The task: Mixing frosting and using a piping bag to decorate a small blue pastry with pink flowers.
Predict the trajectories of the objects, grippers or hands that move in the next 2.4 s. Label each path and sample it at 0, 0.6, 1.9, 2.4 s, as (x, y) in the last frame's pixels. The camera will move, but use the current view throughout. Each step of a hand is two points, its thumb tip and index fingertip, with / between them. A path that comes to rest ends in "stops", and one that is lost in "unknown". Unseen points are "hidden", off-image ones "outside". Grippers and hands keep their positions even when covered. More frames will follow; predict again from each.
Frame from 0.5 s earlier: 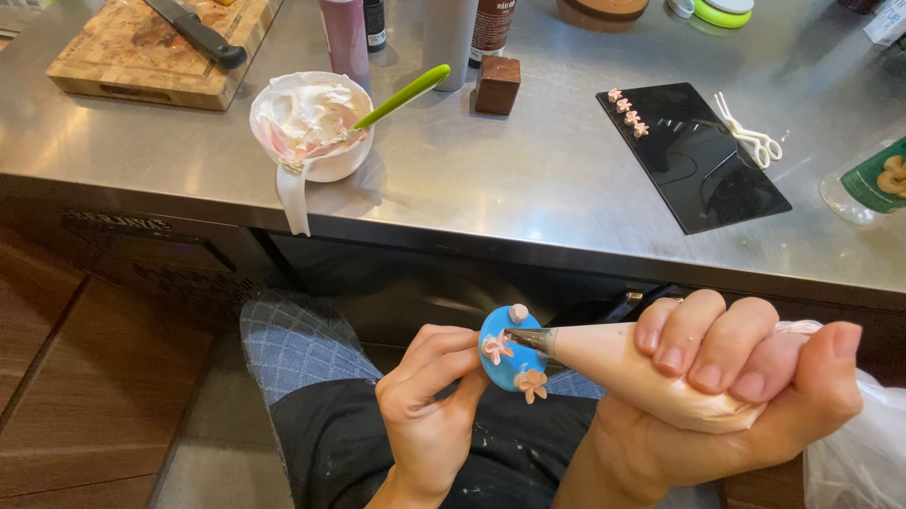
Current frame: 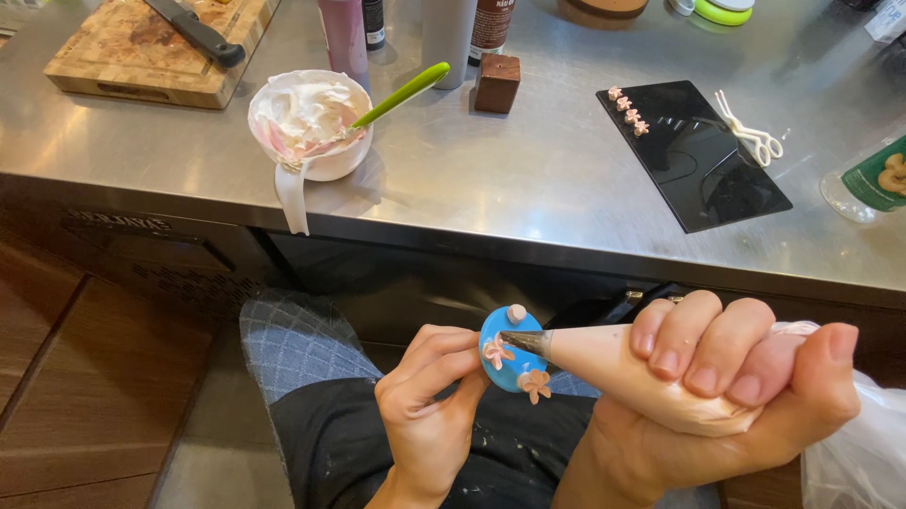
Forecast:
piping bag of pink frosting: (665, 375) (664, 379) (694, 393) (672, 389)
blue flower nail with frosting flowers: (512, 349) (512, 349) (494, 335) (494, 331)
left hand: (498, 350)/(495, 362) (496, 348)/(494, 363) (487, 342)/(482, 345) (488, 341)/(480, 342)
right hand: (831, 346)/(732, 402) (830, 348)/(727, 408) (881, 364)/(767, 421) (847, 356)/(739, 419)

